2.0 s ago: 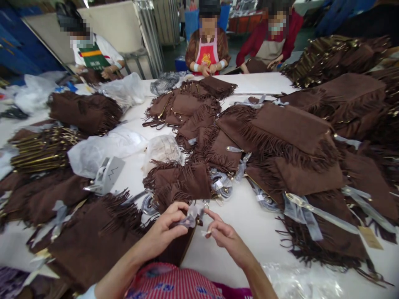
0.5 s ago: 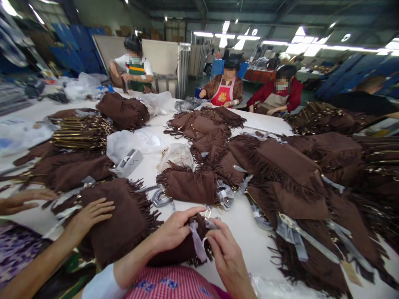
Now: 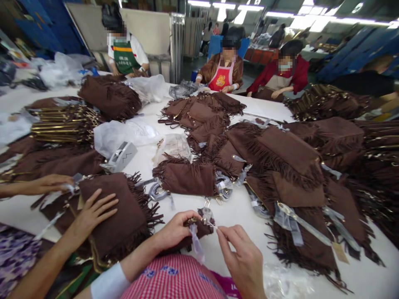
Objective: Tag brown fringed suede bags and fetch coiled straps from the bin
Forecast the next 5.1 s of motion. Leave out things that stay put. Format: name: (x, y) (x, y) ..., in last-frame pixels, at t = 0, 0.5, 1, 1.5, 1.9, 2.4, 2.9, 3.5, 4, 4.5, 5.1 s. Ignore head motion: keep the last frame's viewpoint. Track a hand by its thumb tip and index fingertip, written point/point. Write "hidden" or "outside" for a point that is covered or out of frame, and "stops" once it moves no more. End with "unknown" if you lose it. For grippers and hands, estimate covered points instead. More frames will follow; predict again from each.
brown fringed suede bag: (190, 236) (192, 237) (188, 247) (174, 247) (173, 250) (178, 249) (177, 250) (174, 251) (171, 249) stops
left hand: (199, 235)/(204, 225) (202, 242)/(207, 227) (193, 238)/(208, 237) (209, 232)/(201, 243) (210, 243)/(200, 247) (209, 255)/(209, 253) (205, 246)/(211, 253) (203, 258)/(205, 260) (206, 234)/(204, 240) (207, 233)/(204, 237) (210, 242)/(204, 242)
right hand: (218, 233)/(214, 232) (214, 229)/(210, 229) (209, 235)/(204, 234) (207, 239)/(204, 239) (209, 242)/(206, 248) (221, 256)/(218, 261) (217, 257)/(214, 262) (213, 261)/(209, 268) (210, 243)/(206, 250) (207, 240)/(209, 252) (214, 236)/(215, 249)

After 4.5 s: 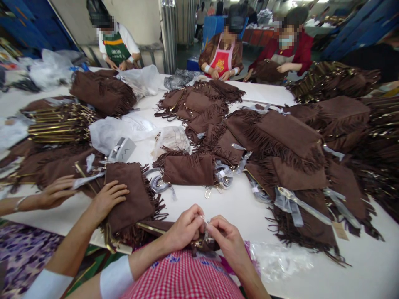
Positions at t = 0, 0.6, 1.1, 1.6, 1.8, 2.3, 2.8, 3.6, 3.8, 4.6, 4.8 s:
brown fringed suede bag: (171, 234) (172, 234) (172, 234) (172, 234) (172, 234) (172, 234) (172, 234) (109, 209) (114, 208) (98, 208) (98, 208)
brown fringed suede bag: (188, 169) (188, 169) (188, 169) (188, 169) (188, 169) (188, 169) (188, 169) (188, 169) (188, 169) (189, 179) (190, 175)
kraft paper hang tag: hidden hidden (228, 243) (216, 238) (214, 236) (206, 217) (174, 186) hidden hidden hidden hidden
coiled strap in plastic wrap: (224, 175) (224, 175) (224, 175) (224, 175) (224, 175) (224, 175) (224, 175) (224, 175) (224, 175) (227, 201) (226, 200)
left hand: (206, 219)/(203, 223) (209, 227)/(203, 228) (205, 229)/(201, 230) (212, 236)/(211, 229) (216, 242)/(212, 225) (205, 219)/(201, 218) (178, 190)/(176, 191) (100, 202)/(101, 204) (102, 203)/(97, 203) (176, 185)/(182, 178) (180, 179)/(182, 180)
right hand: (207, 226)/(209, 236) (213, 221)/(215, 234) (226, 247)/(220, 240) (221, 231)/(214, 219) (214, 226)/(204, 218) (225, 226)/(222, 229) (198, 243)/(197, 216) (211, 201)/(205, 198) (212, 198)/(206, 198) (232, 234)/(229, 232) (225, 230)/(224, 228)

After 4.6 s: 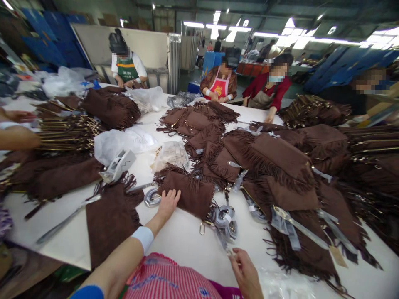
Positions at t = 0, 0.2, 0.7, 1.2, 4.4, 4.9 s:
brown fringed suede bag: (188, 194) (189, 191) (189, 176) (176, 217) hidden hidden
kraft paper hang tag: hidden hidden hidden hidden (154, 172) (163, 186)
coiled strap in plastic wrap: (225, 219) (224, 219) (211, 224) stops
left hand: (175, 200)/(181, 193) (179, 194)/(181, 195) (177, 175)/(177, 181) (180, 205)/(176, 208) (153, 170)/(149, 170) (159, 181)/(158, 180)
right hand: (230, 257)/(228, 255) (223, 253)/(222, 250) (226, 208)/(221, 206) (195, 225)/(191, 221) unknown

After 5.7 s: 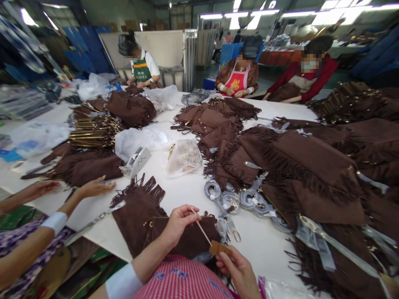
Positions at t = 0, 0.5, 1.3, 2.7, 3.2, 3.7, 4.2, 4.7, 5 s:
brown fringed suede bag: (184, 236) (184, 236) (196, 239) (190, 245) (190, 244) (188, 242) (191, 238) stops
kraft paper hang tag: (219, 249) (225, 249) hidden hidden hidden hidden hidden (241, 250) (236, 246)
left hand: (199, 215)/(198, 212) (218, 238)/(219, 242) (212, 237)/(218, 237) (213, 250)/(218, 242) (213, 249)/(217, 242) (217, 244)/(220, 239) (218, 225)/(218, 232) (223, 225)/(222, 225) (221, 227)/(219, 231)
right hand: (220, 252)/(216, 253) (220, 248)/(216, 232) (232, 240)/(227, 242) (227, 246)/(224, 252) (224, 246)/(221, 252) (220, 247)/(220, 253) (224, 246)/(221, 243) (221, 227)/(218, 234) (220, 229)/(219, 238)

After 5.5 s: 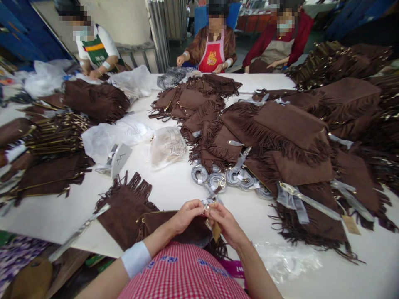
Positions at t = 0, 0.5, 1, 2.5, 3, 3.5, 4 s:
brown fringed suede bag: (178, 228) (178, 228) (178, 228) (125, 218) (106, 207) (116, 206) (116, 206)
kraft paper hang tag: (216, 231) (207, 210) (204, 213) (3, 255) (3, 255) hidden hidden
coiled strap in plastic wrap: (214, 204) (214, 204) (214, 204) (214, 204) (214, 204) (214, 204) (236, 189)
left hand: (205, 210)/(203, 213) (203, 210)/(206, 200) (203, 210)/(210, 210) (146, 233)/(156, 217) (153, 207)/(156, 190) (207, 210)/(206, 186) (229, 197)/(224, 174)
right hand: (212, 211)/(210, 212) (208, 213)/(211, 213) (205, 217)/(205, 207) unknown

